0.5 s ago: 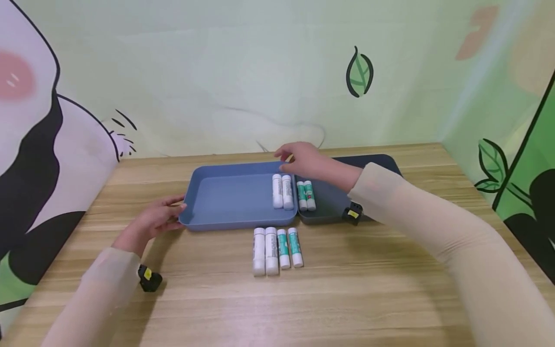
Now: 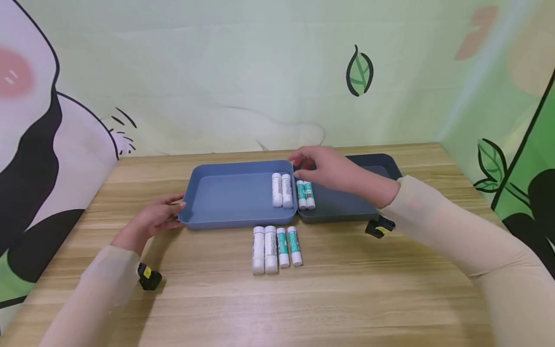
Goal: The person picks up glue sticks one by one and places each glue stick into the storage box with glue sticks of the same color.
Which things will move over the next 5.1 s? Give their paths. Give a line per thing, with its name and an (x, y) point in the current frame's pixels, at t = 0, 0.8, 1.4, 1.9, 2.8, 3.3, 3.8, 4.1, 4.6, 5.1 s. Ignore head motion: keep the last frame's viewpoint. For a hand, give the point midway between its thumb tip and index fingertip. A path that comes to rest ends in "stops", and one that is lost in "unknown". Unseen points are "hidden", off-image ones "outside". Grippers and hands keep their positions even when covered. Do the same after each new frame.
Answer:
green and white glue stick: (294, 246) (294, 246) (294, 246) (294, 246) (299, 247) (299, 245) (294, 244) (291, 240) (303, 201) (319, 180)
right hand: (287, 169) (299, 215) (292, 230) (290, 231) (289, 236) (289, 234) (287, 230) (284, 226) (297, 189) (312, 171)

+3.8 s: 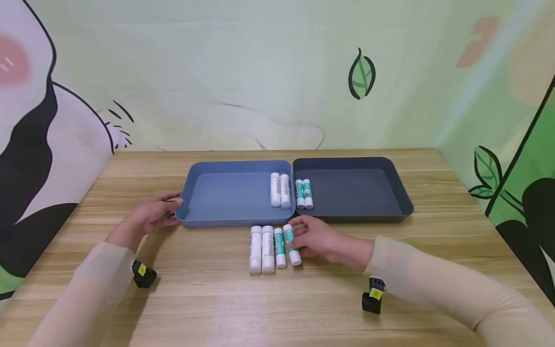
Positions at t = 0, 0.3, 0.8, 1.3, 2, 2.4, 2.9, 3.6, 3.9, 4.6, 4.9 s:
green and white glue stick: (292, 245) (290, 241) (303, 201) (319, 181) (317, 188) (317, 193) stops
right hand: (284, 231) (282, 226) (296, 190) (311, 173) (309, 182) (309, 186) (308, 189) (310, 179) (314, 172) (294, 213) (287, 227)

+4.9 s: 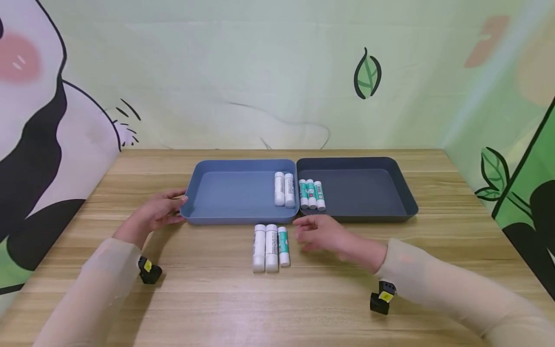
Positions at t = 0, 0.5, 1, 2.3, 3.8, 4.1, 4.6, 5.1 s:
green and white glue stick: (284, 247) (284, 247) (283, 246) (292, 248) (329, 169) (326, 164) (323, 161) (324, 180)
right hand: (290, 226) (282, 232) (280, 233) (284, 234) (319, 160) (316, 155) (315, 154) (315, 172)

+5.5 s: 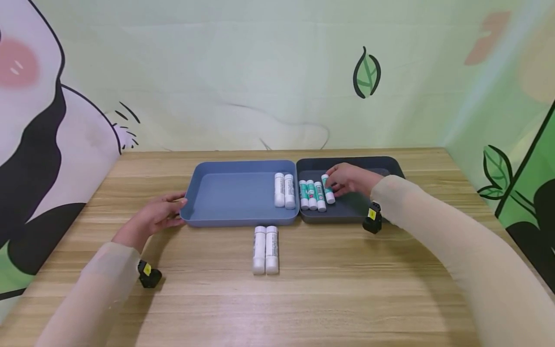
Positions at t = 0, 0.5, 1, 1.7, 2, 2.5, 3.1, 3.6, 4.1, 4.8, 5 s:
right hand: (318, 181) (317, 186) (318, 176) (301, 188) (296, 195) (288, 214) (277, 235) (274, 233) stops

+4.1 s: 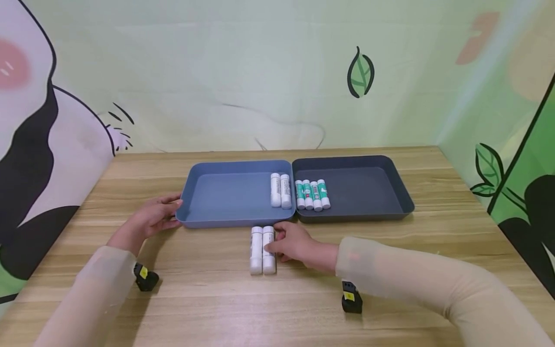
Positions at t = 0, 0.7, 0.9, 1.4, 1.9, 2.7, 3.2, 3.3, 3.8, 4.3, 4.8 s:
white glue stick: (269, 250) (273, 254) (275, 249) (275, 221) (268, 185) (263, 179) (263, 185) (264, 185) (265, 189) stops
right hand: (267, 233) (268, 234) (271, 231) (272, 204) (263, 171) (259, 169) (257, 175) (257, 175) (259, 178) (261, 171) (274, 168)

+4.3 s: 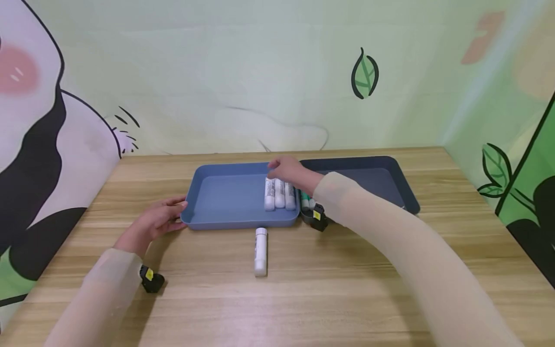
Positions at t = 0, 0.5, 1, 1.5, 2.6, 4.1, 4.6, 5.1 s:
white glue stick: (261, 252) (261, 252) (261, 252) (261, 252) (261, 251) (263, 253) (260, 248) (260, 215)
right hand: (265, 172) (278, 170) (283, 198) (276, 227) (261, 234) (258, 238) (257, 232) (257, 203)

